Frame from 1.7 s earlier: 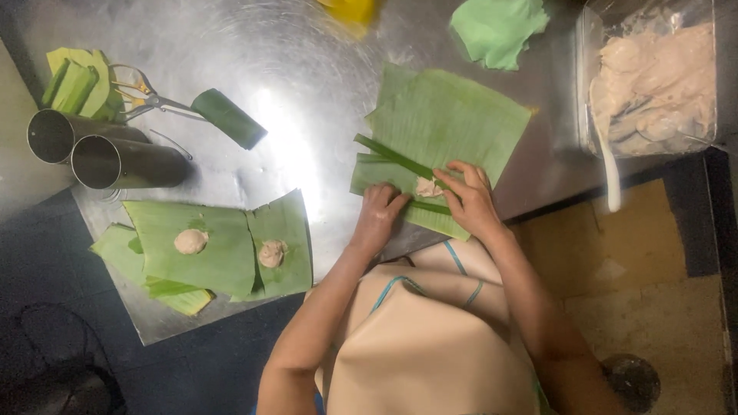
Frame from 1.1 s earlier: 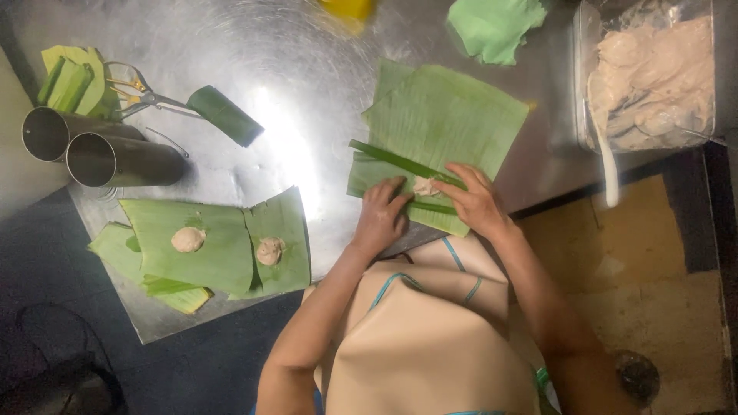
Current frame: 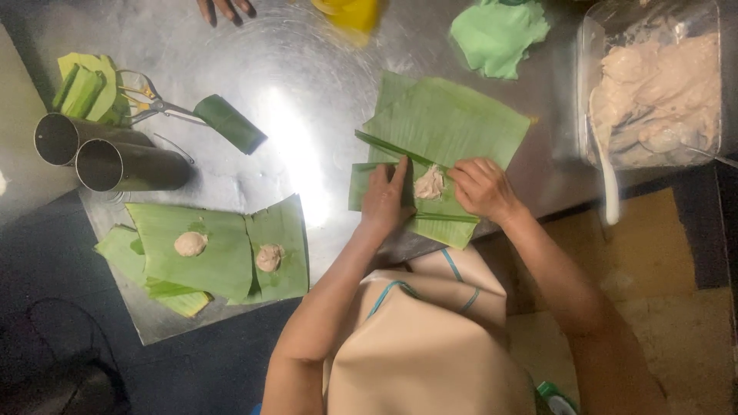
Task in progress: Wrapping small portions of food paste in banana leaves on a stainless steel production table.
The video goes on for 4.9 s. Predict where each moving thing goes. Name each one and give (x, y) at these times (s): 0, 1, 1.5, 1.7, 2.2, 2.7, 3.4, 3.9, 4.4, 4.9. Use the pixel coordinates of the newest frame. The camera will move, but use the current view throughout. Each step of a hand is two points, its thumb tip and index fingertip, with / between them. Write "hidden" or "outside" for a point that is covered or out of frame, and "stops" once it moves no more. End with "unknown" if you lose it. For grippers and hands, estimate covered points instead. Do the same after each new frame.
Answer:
mint green cloth: (497, 37) (497, 37) (497, 37) (497, 37) (497, 37) (497, 37) (493, 46) (495, 65) (493, 73) (493, 73)
left hand: (411, 213)/(403, 159) (414, 192)/(420, 160) (407, 195)/(420, 161) (406, 199)/(417, 159) stops
right hand: (455, 178)/(449, 174) (441, 175)/(428, 166) (454, 170)/(440, 165) (443, 195)/(441, 168) (439, 228)/(432, 200) (455, 163)/(450, 149) (508, 68)/(495, 70) (504, 88)/(499, 88) (450, 163)/(429, 151) (465, 170)/(452, 158)

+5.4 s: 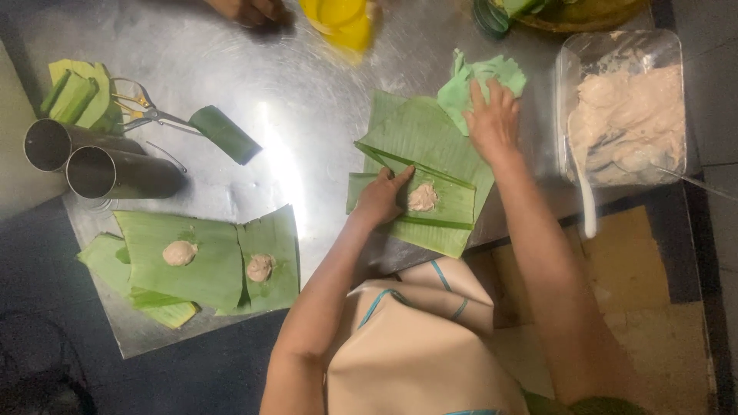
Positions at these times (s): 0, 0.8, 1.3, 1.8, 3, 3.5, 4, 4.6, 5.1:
left hand: (399, 211)/(412, 169) (399, 211)/(411, 168) (400, 210)/(412, 161) (399, 207)/(409, 151) (419, 238)/(418, 238) (422, 239)/(417, 238) (426, 235)/(423, 239) (386, 195)/(380, 201) (381, 195)/(375, 202)
right hand: (467, 112)/(475, 85) (454, 176)/(444, 163) (444, 165)/(447, 165) (443, 156)/(449, 162) (449, 158)/(453, 161) (456, 157)/(454, 158) (456, 159)/(454, 161) (463, 196)/(462, 197) (432, 202)/(432, 206)

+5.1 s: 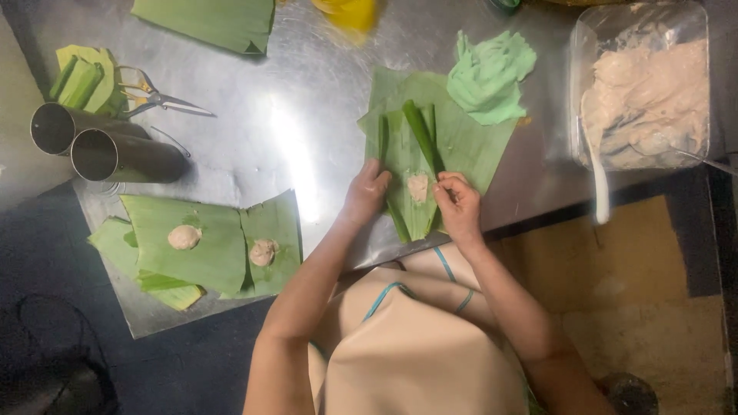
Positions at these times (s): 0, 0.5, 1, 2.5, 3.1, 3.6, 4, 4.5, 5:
banana leaf wrapper with paste: (416, 176) (402, 163) (396, 157) (403, 178) (384, 179) (396, 170) (393, 167) (400, 173) (411, 186)
light green banana leaf sheet: (454, 149) (454, 149) (454, 149) (454, 149) (454, 149) (454, 149) (454, 149) (454, 149) (441, 156)
left hand: (385, 180)/(379, 188) (380, 187)/(380, 192) (383, 172)/(381, 185) (376, 159)/(384, 148) (363, 192)/(364, 180) (361, 175)/(359, 170) (324, 180)/(322, 164) (341, 196)/(343, 173) (371, 131)/(369, 127)
right hand: (436, 187)/(436, 192) (392, 183)/(396, 191) (386, 177)/(387, 181) (391, 204)/(390, 193) (399, 189)/(386, 163) (383, 185)/(374, 175) (381, 182)/(365, 167) (387, 186)/(369, 174) (391, 199)/(376, 187)

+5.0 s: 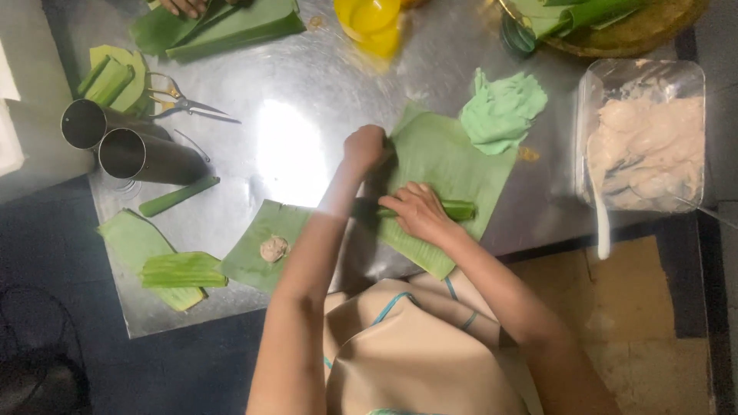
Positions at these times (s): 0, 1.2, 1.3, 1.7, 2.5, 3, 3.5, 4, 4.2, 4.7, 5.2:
banana leaf wrapper with paste: (421, 209) (420, 233) (422, 232) (433, 231) (426, 231) (433, 229) (444, 228) (430, 223) (422, 226) hidden hidden
light green banana leaf sheet: (447, 181) (435, 201) (435, 201) (435, 201) (435, 201) (439, 211) (442, 206) (430, 192) (429, 192) (422, 198) (427, 187)
large square banana leaf: (417, 120) (444, 166) stops
left hand: (384, 152)/(383, 149) (401, 234)/(399, 235) (406, 228)/(403, 229) (404, 222)/(402, 213) (403, 237)/(406, 228) (400, 226)/(405, 220) (413, 233)/(419, 225) (407, 225)/(417, 216) (408, 222)/(413, 214) (388, 229)/(385, 226) (394, 223)/(391, 200)
right hand: (400, 219)/(387, 207) (418, 231)/(403, 219) (425, 220)/(416, 212) (415, 241)/(405, 230) (409, 239)/(411, 226) (477, 243)/(474, 243) (462, 227)/(467, 226) (448, 213)/(440, 190) (416, 240)/(420, 204) (415, 232)/(419, 205) (417, 230)/(419, 207)

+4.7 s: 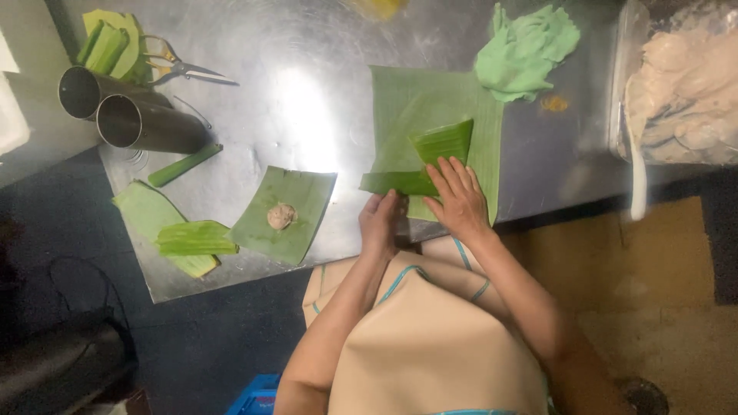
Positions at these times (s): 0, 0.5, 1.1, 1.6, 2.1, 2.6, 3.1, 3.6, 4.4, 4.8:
light green banana leaf sheet: (429, 158) (436, 146) (432, 148) (429, 144) (426, 146) (428, 144) (428, 144) (431, 141) stops
left hand: (394, 193)/(392, 190) (402, 187)/(399, 163) (424, 201)/(420, 175) (415, 211)/(423, 168) (414, 193)/(423, 175) (414, 181)/(421, 168) (411, 180)/(415, 166) (415, 168)/(415, 155) (430, 183)/(432, 157) (429, 183)/(439, 166)
right hand: (424, 196)/(428, 167) (427, 194)/(427, 168) (427, 204)/(423, 175) (431, 194)/(425, 179) (429, 195)/(425, 175) (427, 187)/(429, 168) (438, 184)/(447, 160) (445, 170)/(446, 158) (442, 178)/(471, 134) (466, 153)/(456, 132)

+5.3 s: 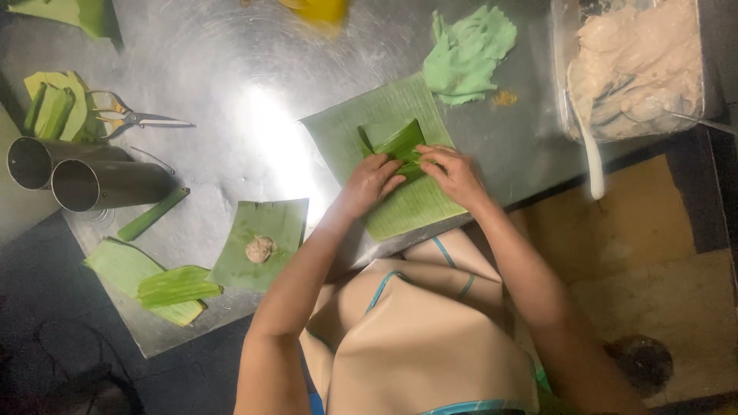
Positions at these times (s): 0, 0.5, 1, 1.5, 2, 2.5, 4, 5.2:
left hand: (406, 178)/(403, 165) (398, 171)/(389, 156) (381, 163)/(382, 155) (396, 193)/(377, 161) (392, 184)/(376, 159) (390, 179)/(376, 158) (382, 181)/(378, 161) (384, 192)/(388, 177)
right hand: (421, 163)/(418, 162) (424, 147)/(420, 152) (420, 147)/(421, 149) (421, 146)/(423, 150) (420, 145)/(425, 148) (409, 173)/(404, 160) (367, 137)/(373, 107) (424, 178)/(417, 163)

